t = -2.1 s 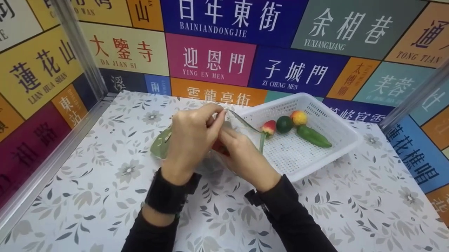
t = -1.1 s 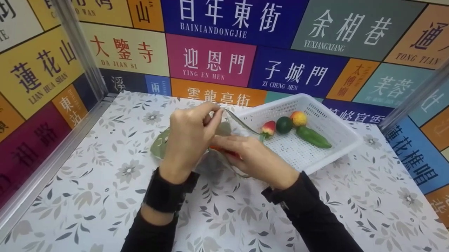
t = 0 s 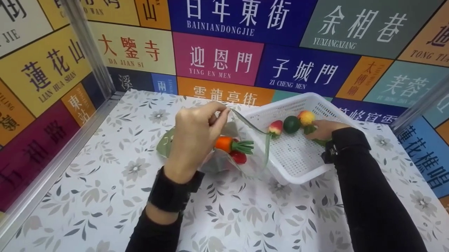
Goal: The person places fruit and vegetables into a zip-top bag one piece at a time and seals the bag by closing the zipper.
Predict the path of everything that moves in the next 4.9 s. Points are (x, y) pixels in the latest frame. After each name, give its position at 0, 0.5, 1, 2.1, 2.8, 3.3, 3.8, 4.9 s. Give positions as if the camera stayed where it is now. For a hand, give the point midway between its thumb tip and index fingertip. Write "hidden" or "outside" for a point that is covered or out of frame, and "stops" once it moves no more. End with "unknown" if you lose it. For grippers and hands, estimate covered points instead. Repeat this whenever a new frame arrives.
long green pepper: (316, 137) (313, 138) (308, 137) (310, 115) (309, 117) (308, 124) (270, 139) hidden
right hand: (311, 128) (313, 132) (310, 135) (315, 108) (329, 116) (334, 124) (291, 141) (262, 157)

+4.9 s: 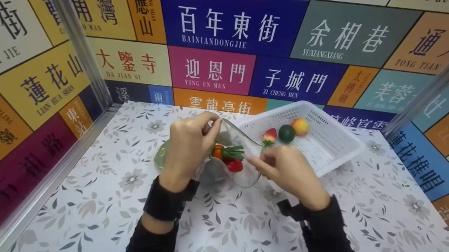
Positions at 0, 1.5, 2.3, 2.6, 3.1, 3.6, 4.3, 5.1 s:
clear zip-top bag with green zipper: (214, 154) (196, 117) (210, 141) (211, 142) stops
dark green lime: (286, 134) (286, 134) (286, 134) (286, 134) (284, 133) (283, 140) (289, 128) (264, 130)
left hand: (224, 117) (183, 54) (225, 110) (227, 111) stops
right hand: (255, 165) (231, 90) (259, 135) (275, 116) (286, 132) (286, 137) (290, 125) (269, 127)

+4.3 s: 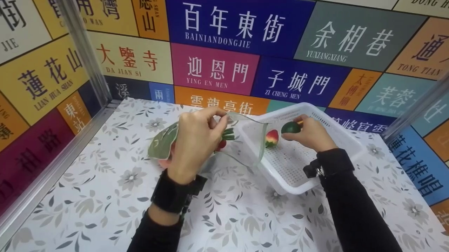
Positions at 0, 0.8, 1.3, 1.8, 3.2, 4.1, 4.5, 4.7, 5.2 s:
dark green lime: (291, 130) (269, 131) (227, 143) (222, 148) (226, 157) stops
red strawberry: (272, 138) (272, 138) (272, 138) (272, 138) (272, 138) (269, 138) (270, 137) (274, 133) (288, 119)
right hand: (292, 127) (274, 128) (231, 139) (223, 143) (273, 115) (275, 136) (275, 137) (278, 133) (293, 116)

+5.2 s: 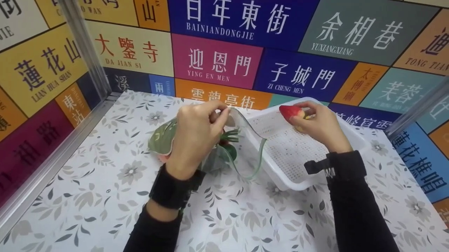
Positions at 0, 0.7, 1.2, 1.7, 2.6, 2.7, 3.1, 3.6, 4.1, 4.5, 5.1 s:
red strawberry: (292, 113) (257, 133) (232, 138) (231, 137) (226, 134) (225, 133) (222, 131) hidden hidden hidden (224, 131)
yellow-orange peach: (304, 123) (304, 123) (304, 123) (304, 123) (304, 123) (304, 123) (302, 123) (301, 123) (302, 127) (300, 132) (305, 117)
right hand: (297, 110) (266, 131) (237, 136) (235, 134) (225, 138) (227, 139) (275, 121) (303, 111) (302, 121) (303, 127) (309, 113)

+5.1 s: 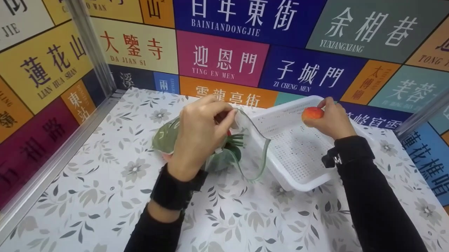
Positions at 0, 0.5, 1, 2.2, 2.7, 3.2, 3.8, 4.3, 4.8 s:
yellow-orange peach: (312, 116) (313, 115) (265, 146) (233, 131) (243, 153) (242, 154) (239, 151) (240, 154) (233, 149)
left hand: (238, 107) (238, 108) (238, 108) (237, 107) (234, 105) (234, 107) (238, 111) (236, 143) (215, 140)
right hand: (316, 112) (317, 111) (272, 144) (237, 126) (272, 132) (253, 135) (248, 141) (249, 140) (253, 141)

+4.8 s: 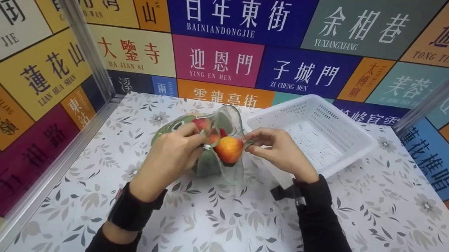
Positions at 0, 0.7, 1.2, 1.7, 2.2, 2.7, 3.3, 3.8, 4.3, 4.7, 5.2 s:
clear zip-top bag with green zipper: (207, 146) (205, 128) (208, 122) (205, 123) (201, 127) (201, 132) (202, 126) (203, 124) (201, 127) (201, 128) (203, 142)
round pinkish-red fruit: hidden (175, 133) (176, 130) (177, 132) (176, 132) (174, 136) (173, 129) (171, 128) (166, 126) (166, 131) (170, 145)
dark green lime: hidden hidden (224, 135) (222, 136) hidden hidden (222, 133) (219, 129) (213, 135) (216, 135) (224, 130)
red strawberry: (221, 133) (200, 108) (206, 106) (209, 108) hidden hidden (201, 108) (200, 105) (198, 110) (202, 110) (209, 121)
yellow-orange peach: (229, 149) (230, 113) (246, 122) (249, 121) (253, 119) (246, 121) (238, 123) (241, 116) (236, 128) (239, 123) (243, 112)
left hand: (212, 141) (165, 104) (180, 95) (181, 97) (182, 98) (180, 98) (170, 94) (163, 91) (158, 89) (151, 83) (165, 71)
right hand: (250, 141) (275, 108) (277, 110) (225, 106) (185, 93) (191, 96) (239, 102) (279, 103) (262, 125) (274, 115) (270, 94)

